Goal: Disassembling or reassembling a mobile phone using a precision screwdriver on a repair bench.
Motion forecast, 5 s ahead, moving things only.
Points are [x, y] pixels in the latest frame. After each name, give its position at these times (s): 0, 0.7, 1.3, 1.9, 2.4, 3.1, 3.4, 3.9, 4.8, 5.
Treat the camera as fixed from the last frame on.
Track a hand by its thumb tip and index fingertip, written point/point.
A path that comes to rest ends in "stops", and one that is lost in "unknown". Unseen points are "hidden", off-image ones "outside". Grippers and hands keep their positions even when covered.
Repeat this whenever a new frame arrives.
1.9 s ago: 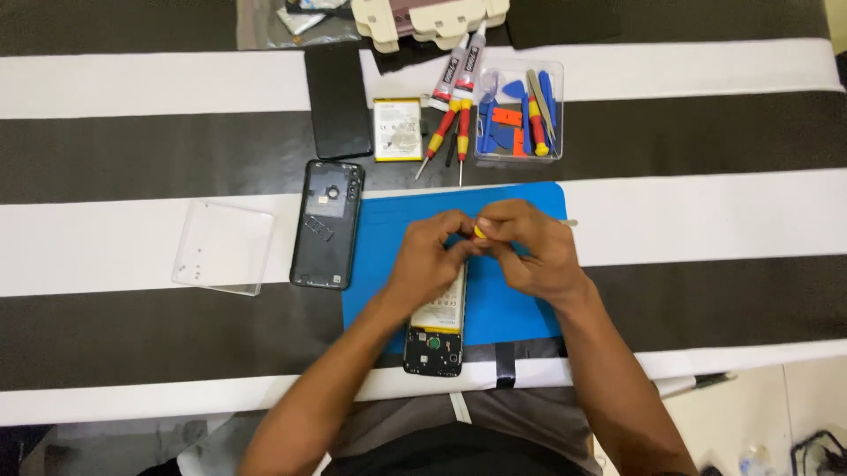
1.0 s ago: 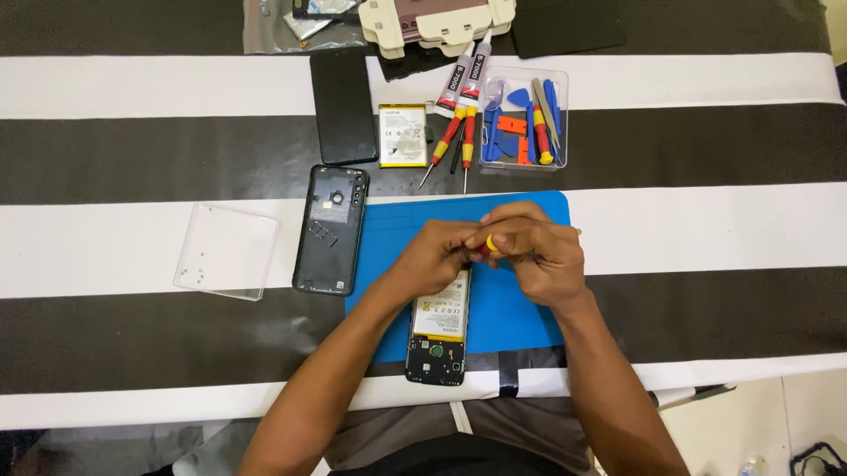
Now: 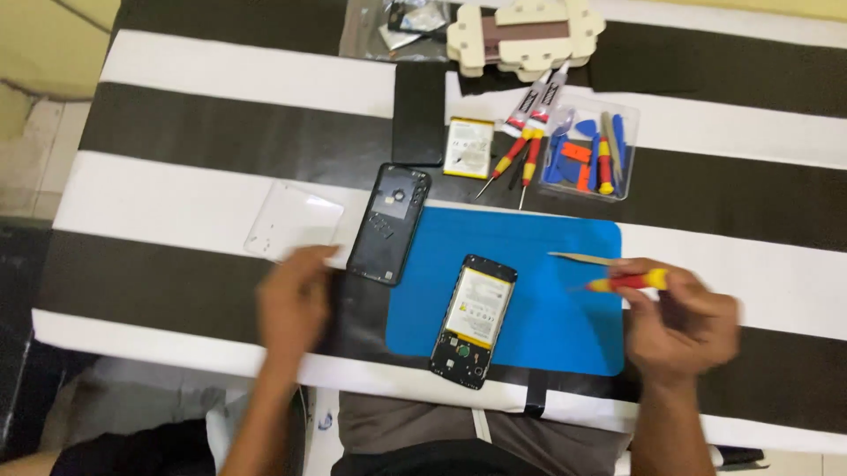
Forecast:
red and yellow precision screwdriver: [622, 282] [619, 297] [608, 327] [611, 340] [616, 335] [599, 336] [605, 324] [575, 274] [561, 275] [561, 275]
left hand: [316, 269]/[338, 253] [263, 237]/[272, 232] [519, 294]/[506, 268] [513, 297]/[506, 269] [519, 296]/[511, 279] [515, 290]/[503, 276] [512, 287]/[502, 255] [489, 310]/[504, 291] stops
right hand: [623, 286]/[666, 286] [619, 297]/[648, 284] [607, 340]/[660, 316] [604, 362]/[673, 344] [614, 353]/[685, 340] [597, 356]/[644, 349] [600, 338]/[644, 328] [574, 272]/[617, 278] [562, 274]/[590, 272] [560, 274]/[590, 273]

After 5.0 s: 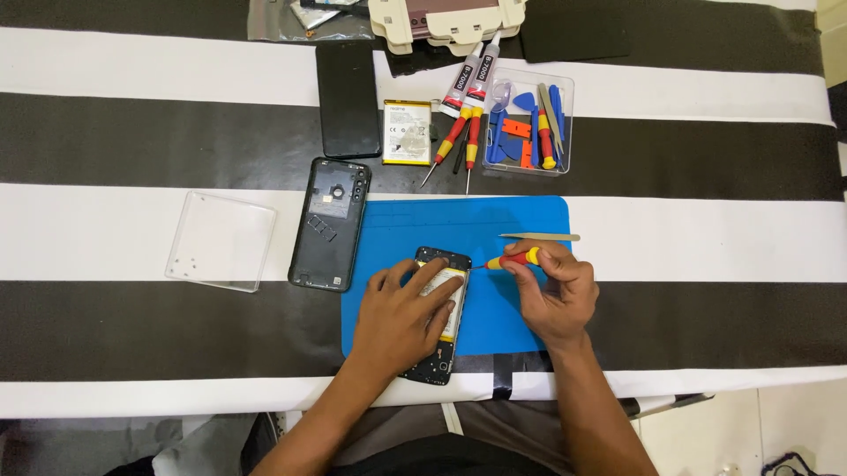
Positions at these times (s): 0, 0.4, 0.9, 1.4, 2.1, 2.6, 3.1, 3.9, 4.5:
red and yellow precision screwdriver: [511, 260] [510, 260] [509, 259] [505, 260] [492, 259] stops
right hand: [510, 259]/[539, 256] [507, 258]/[536, 255] [507, 260]/[534, 253] [501, 260]/[527, 251] [491, 263]/[498, 255] [487, 271]/[511, 263] [482, 267]/[494, 263] [490, 259]/[496, 260] [478, 269]/[513, 261]

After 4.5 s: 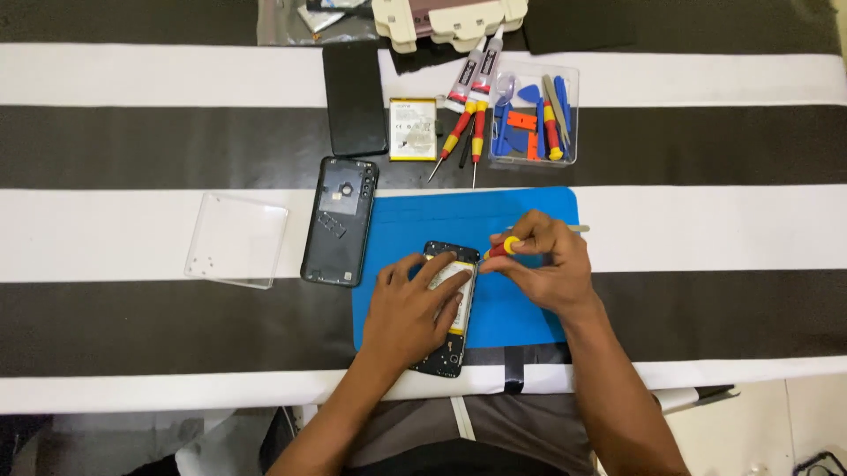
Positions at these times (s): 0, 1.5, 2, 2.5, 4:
red and yellow precision screwdriver: [500, 250] [497, 247] [492, 257] [498, 246] [542, 222]
left hand: [456, 296]/[467, 276] [502, 254]/[501, 248] [487, 259]/[486, 267] [432, 267]/[444, 235] [195, 258]/[195, 258]
right hand: [484, 262]/[519, 253] [500, 241]/[506, 256] [490, 255]/[495, 270] [500, 241]/[505, 250] [551, 216]/[576, 205]

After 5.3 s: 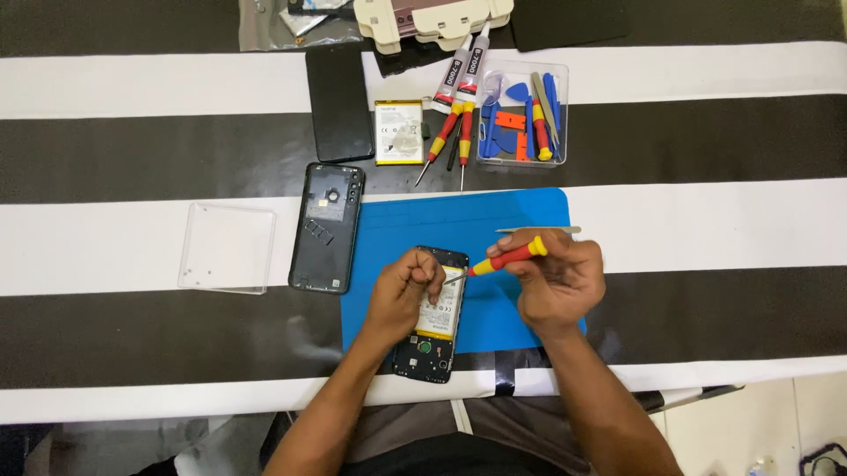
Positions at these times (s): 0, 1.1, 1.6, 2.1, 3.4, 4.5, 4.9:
red and yellow precision screwdriver: [503, 259] [499, 270] [497, 261] [494, 233] [482, 233] [477, 237] [475, 239]
left hand: [425, 271]/[430, 281] [440, 274]/[440, 285] [438, 272]/[443, 278] [410, 262]/[433, 245] [417, 278]/[439, 265] stops
right hand: [514, 262]/[548, 238] [510, 274]/[529, 256] [497, 270]/[526, 234] [494, 234]/[522, 206] [487, 235]/[504, 213] [480, 237]/[497, 219] [479, 240]/[496, 221]

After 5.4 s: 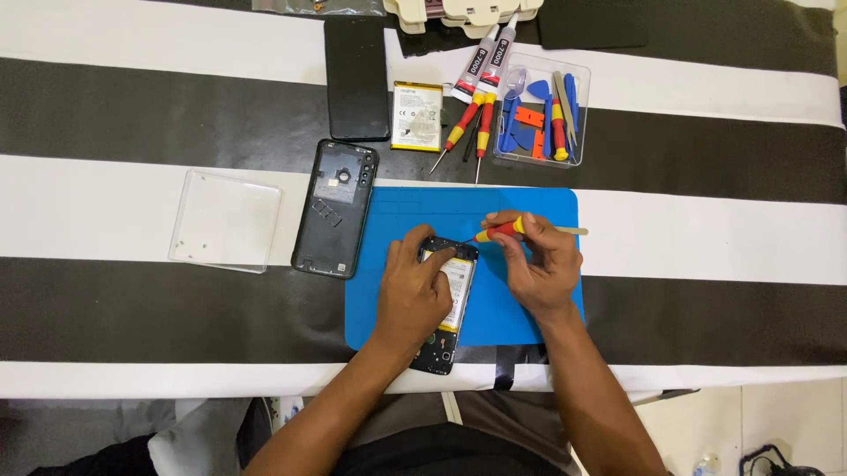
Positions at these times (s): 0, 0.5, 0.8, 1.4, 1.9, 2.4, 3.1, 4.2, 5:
red and yellow precision screwdriver: [499, 230] [502, 228] [501, 227] [485, 235] [488, 225] [479, 234] stops
right hand: [501, 233]/[524, 214] [507, 229]/[530, 211] [506, 229]/[529, 213] [488, 237]/[496, 222] [482, 231]/[504, 220] [468, 238]/[484, 229] [482, 236]/[497, 226] [469, 235]/[491, 222] [478, 225]/[491, 236]

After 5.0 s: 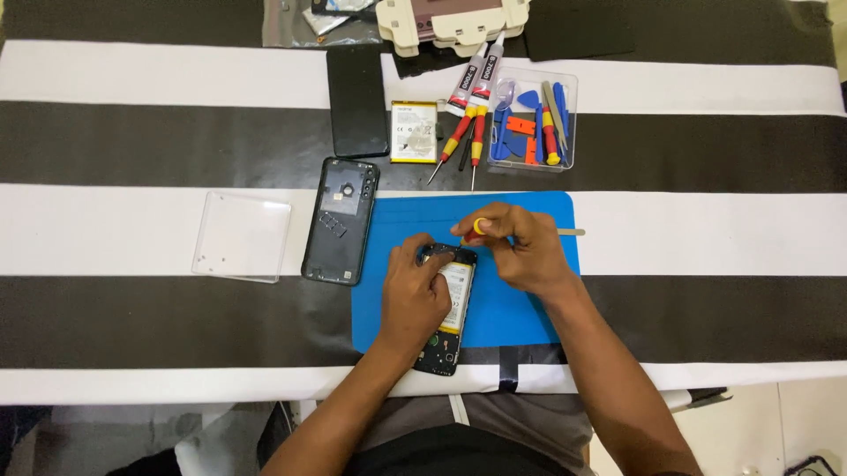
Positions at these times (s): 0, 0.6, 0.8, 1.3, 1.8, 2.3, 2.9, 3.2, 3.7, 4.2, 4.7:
red and yellow precision screwdriver: [474, 231] [471, 234] [471, 235] [488, 225] [500, 211] [507, 211] [484, 243] [478, 246] [476, 247] [476, 236] [487, 214]
left hand: [426, 270]/[452, 261] [427, 268]/[452, 261] [427, 270]/[452, 262] [403, 276]/[425, 248] [211, 272]/[212, 269] [221, 252]/[221, 255] [418, 260]/[426, 276] [415, 258]/[425, 272] [414, 260]/[426, 273] [424, 253]/[429, 264] [409, 242]/[412, 249]
right hand: [470, 227]/[482, 237] [470, 225]/[477, 236] [473, 225]/[475, 241] [486, 227]/[508, 222] [498, 212]/[512, 191] [508, 211]/[523, 188] [485, 248]/[516, 222] [481, 248]/[507, 226] [476, 251]/[504, 229] [466, 246]/[492, 202] [483, 223]/[512, 183]

